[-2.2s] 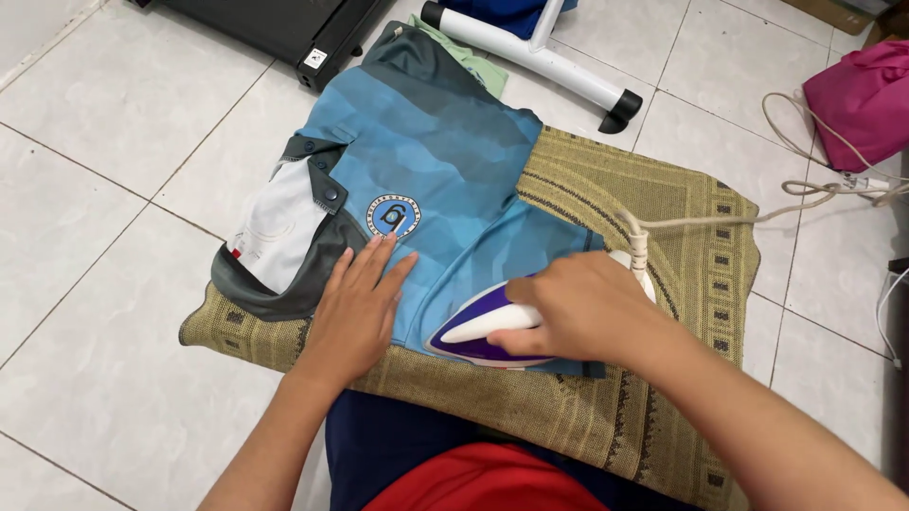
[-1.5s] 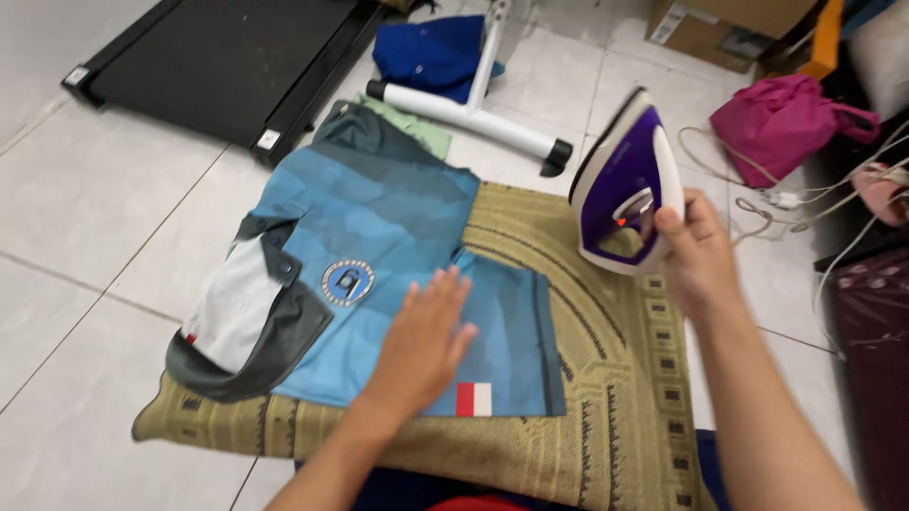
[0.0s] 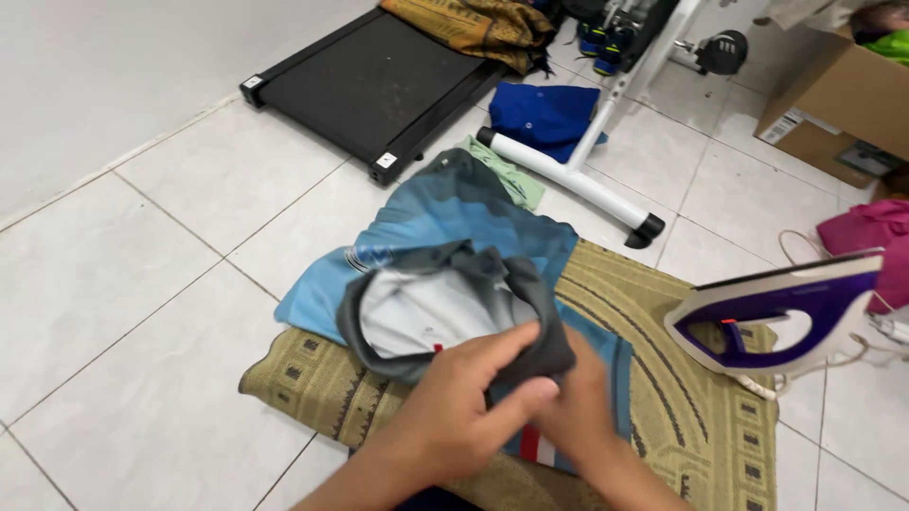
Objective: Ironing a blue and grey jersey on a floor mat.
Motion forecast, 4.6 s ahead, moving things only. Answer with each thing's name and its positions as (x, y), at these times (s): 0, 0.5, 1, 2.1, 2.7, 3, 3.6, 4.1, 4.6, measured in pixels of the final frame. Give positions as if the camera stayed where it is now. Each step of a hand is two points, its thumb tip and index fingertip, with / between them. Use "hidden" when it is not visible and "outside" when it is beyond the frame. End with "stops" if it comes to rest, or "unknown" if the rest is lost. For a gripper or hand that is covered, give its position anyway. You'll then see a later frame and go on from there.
purple and white iron: (774, 319) (774, 319) (774, 319) (774, 319) (774, 319) (774, 319) (791, 292) (660, 211) (446, 300)
blue and grey jersey: (454, 284) (531, 297) (583, 365) (565, 346) stops
left hand: (530, 376)/(520, 322) (350, 334)/(360, 283) (410, 419)/(423, 404) (435, 307)/(418, 270) (402, 315)/(377, 278) (398, 317)/(382, 281) (452, 415)/(465, 376) (375, 353)/(373, 336) (359, 349)/(355, 335)
right hand: (523, 372)/(538, 333) (792, 378)/(790, 356) outside (473, 273)/(484, 271) (492, 413)/(476, 351) outside/(531, 480) (781, 346)/(805, 315) (664, 216)/(682, 211) (429, 285)/(462, 268)

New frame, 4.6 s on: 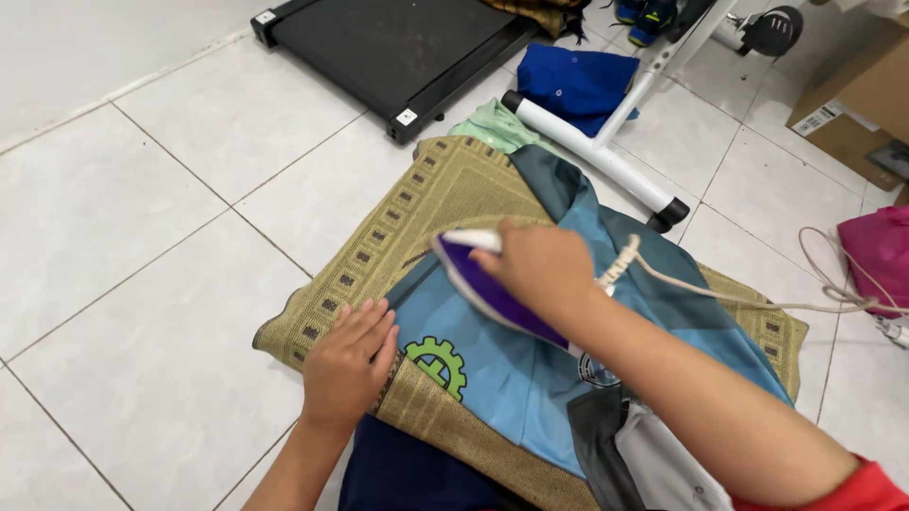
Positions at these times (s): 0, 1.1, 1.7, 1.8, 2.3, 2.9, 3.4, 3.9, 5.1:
purple and white iron: (511, 291) (467, 345) (563, 395) (568, 414) (658, 446) (737, 385) (691, 459) outside (781, 507)
blue and grey jersey: (582, 348) (582, 348) (582, 348) (582, 348) (582, 348) (582, 348) (610, 337) (569, 343) (616, 336)
left hand: (393, 328)/(390, 313) (357, 304)/(356, 296) (449, 285)/(459, 250) (459, 296)/(473, 259) (494, 342)/(493, 284) (468, 308)/(437, 284) (448, 291)/(433, 261) (359, 255)/(338, 214) outside
right hand: (471, 266)/(505, 251) (433, 329)/(467, 309) (525, 388)/(562, 371) (536, 409)/(570, 384) (619, 428)/(654, 408) (691, 365)/(732, 358) (641, 443)/(667, 412) outside (702, 463)/(737, 458)

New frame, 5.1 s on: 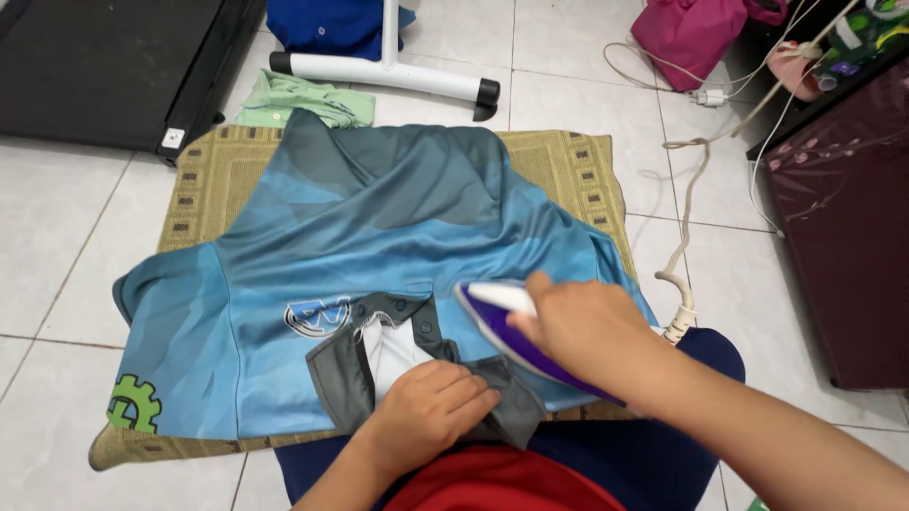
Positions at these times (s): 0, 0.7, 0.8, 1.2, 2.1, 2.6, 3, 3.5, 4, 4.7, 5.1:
purple and white iron: (547, 338) (618, 95) (604, 102) (572, 122) (572, 122) (572, 122) (572, 122) (572, 122) (572, 122) (570, 97) (497, 330)
blue and grey jersey: (391, 270) (391, 270) (391, 270) (391, 270) (403, 280) (395, 277) (387, 276) (402, 294) (407, 292) (403, 298) (383, 282)
left hand: (477, 417)/(493, 396) (319, 319)/(320, 298) (265, 297)/(260, 272) (239, 285)/(203, 248) (194, 269)/(166, 277) (308, 414)/(288, 357) (254, 444)/(270, 417) (225, 309)/(218, 281) (208, 272)/(195, 274) (202, 258)/(179, 265) (180, 252)/(160, 259)
right hand: (515, 328)/(546, 304) (633, 125)/(633, 107) (625, 136)/(622, 115) (589, 188)/(607, 167) (682, 259)/(687, 252) (556, 429)/(534, 375) (542, 408)/(544, 394) (577, 268)/(584, 243) (611, 257)/(617, 265) (600, 104)/(602, 112) (502, 339)/(517, 305)

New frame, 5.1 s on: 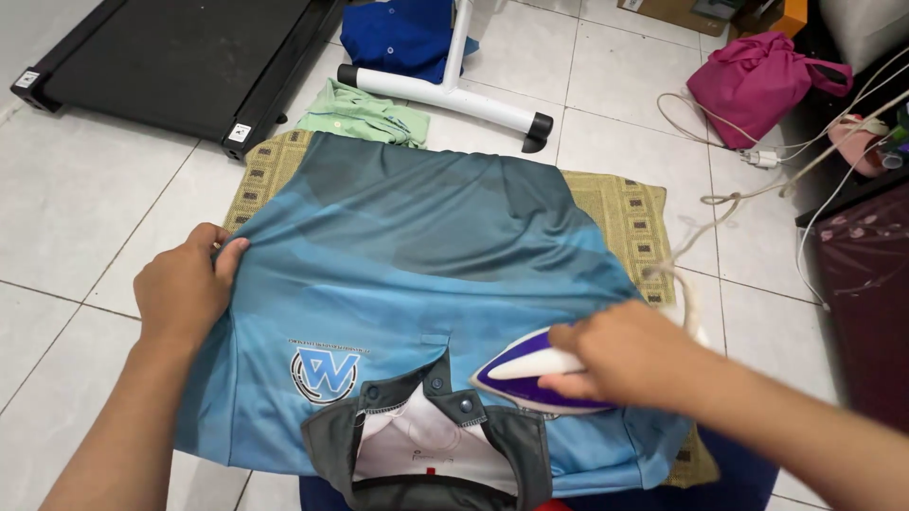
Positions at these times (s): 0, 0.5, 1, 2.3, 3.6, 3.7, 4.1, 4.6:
purple and white iron: (554, 372) (564, 324) (471, 304) (567, 261) (342, 286) (334, 279) (353, 285) (665, 157)
blue and grey jersey: (426, 298) (421, 295) (421, 295) (435, 306) (440, 315) stops
left hand: (245, 243)/(224, 247) (281, 264)/(269, 242) (352, 380)/(291, 327) (259, 386)/(234, 398) (219, 303)/(203, 287) (212, 299)/(200, 295) (201, 285)/(186, 261) (378, 298)/(361, 244)
right hand: (551, 379)/(568, 345) (538, 317)/(567, 295) (442, 301)/(473, 276) (536, 240)/(568, 232) (305, 290)/(330, 262) (292, 278)/(321, 253) (312, 273)/(341, 245) (693, 171)/(693, 156)

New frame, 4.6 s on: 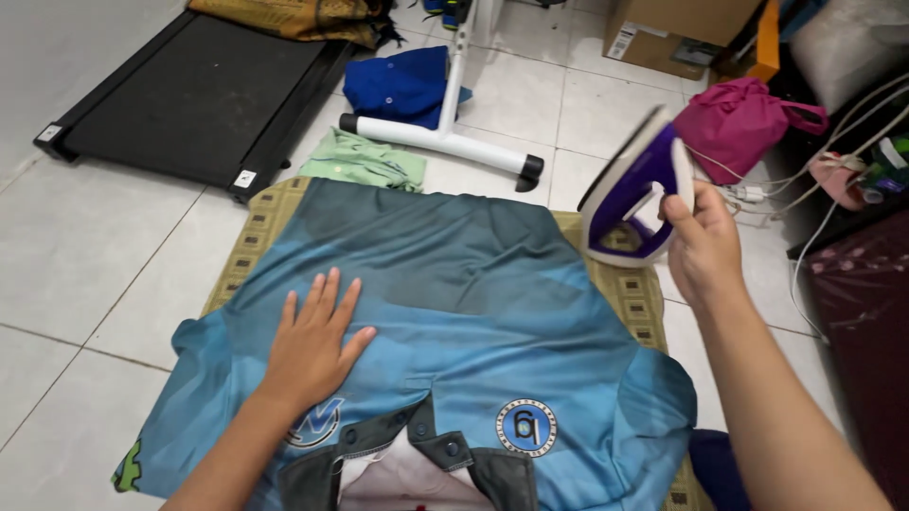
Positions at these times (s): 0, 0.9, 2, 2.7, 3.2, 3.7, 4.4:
purple and white iron: (636, 192) (646, 201) (646, 201) (597, 214) (532, 350) (381, 359) (251, 346)
blue and grey jersey: (433, 341) (430, 337) (400, 337) (397, 345) (397, 345) (372, 331) (382, 350)
left hand: (369, 332)/(353, 281) (253, 286)/(245, 300) (171, 408)/(158, 413) (186, 429)/(143, 384) (274, 370)/(241, 323) (172, 367)/(163, 366) (146, 376)/(154, 378)
right hand: (663, 203)/(663, 189) (647, 290)/(677, 283) (624, 363)/(633, 360) (609, 217)/(616, 217) (506, 342)/(543, 321) (349, 362)/(363, 331) (196, 345)/(221, 321)

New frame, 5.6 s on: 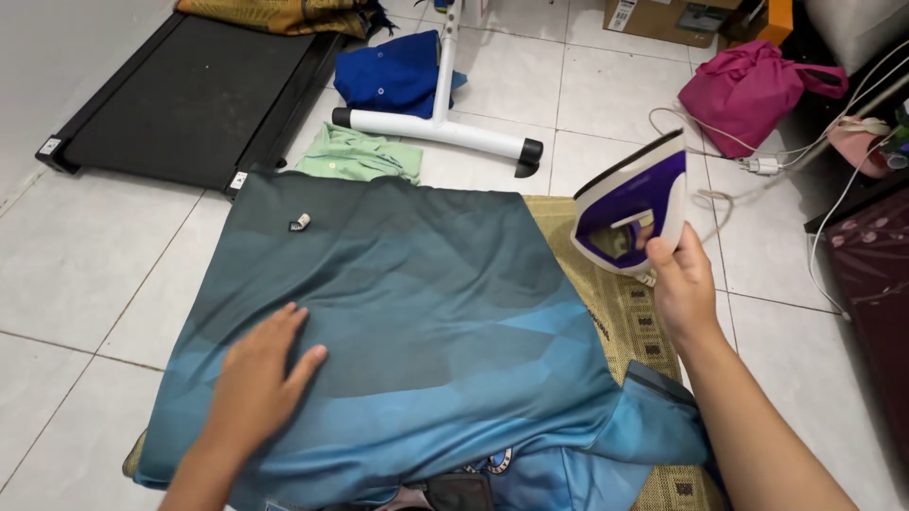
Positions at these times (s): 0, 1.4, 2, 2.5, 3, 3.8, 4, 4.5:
purple and white iron: (632, 210) (661, 214) (661, 214) (661, 214) (661, 214) (619, 198) (519, 297) (595, 275)
blue and grey jersey: (398, 341) (430, 327) (464, 309) (459, 314) (462, 306) (408, 355) stops
left hand: (320, 349)/(299, 307) (443, 193)/(464, 171) (493, 145)/(505, 127) (500, 158)/(512, 163) (533, 152)/(552, 135) (234, 355)/(209, 314) (201, 329)/(185, 319) (219, 288)/(206, 284)
right hand: (663, 239)/(658, 224) (610, 357)/(627, 353) (619, 361)/(635, 361) (624, 380)/(615, 361) (624, 381)/(621, 342) (627, 198)/(636, 202) (497, 281)/(529, 272) (559, 228)/(599, 230)

